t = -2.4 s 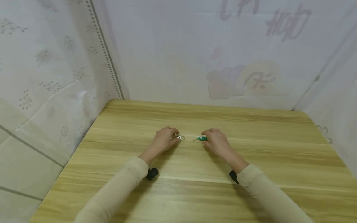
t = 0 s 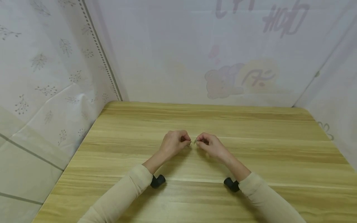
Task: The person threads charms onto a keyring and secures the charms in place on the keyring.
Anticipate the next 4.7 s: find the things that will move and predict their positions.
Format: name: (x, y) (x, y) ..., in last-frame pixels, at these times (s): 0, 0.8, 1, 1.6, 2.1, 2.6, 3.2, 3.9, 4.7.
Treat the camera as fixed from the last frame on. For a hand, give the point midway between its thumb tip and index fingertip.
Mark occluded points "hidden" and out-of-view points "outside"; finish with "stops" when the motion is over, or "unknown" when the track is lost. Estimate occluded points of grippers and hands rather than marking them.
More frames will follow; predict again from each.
silver key with keyring: (190, 144) (194, 147) (194, 147) (195, 147) stops
left hand: (185, 143) (188, 143) (188, 143) (189, 144) (189, 142) (190, 142) (193, 142) stops

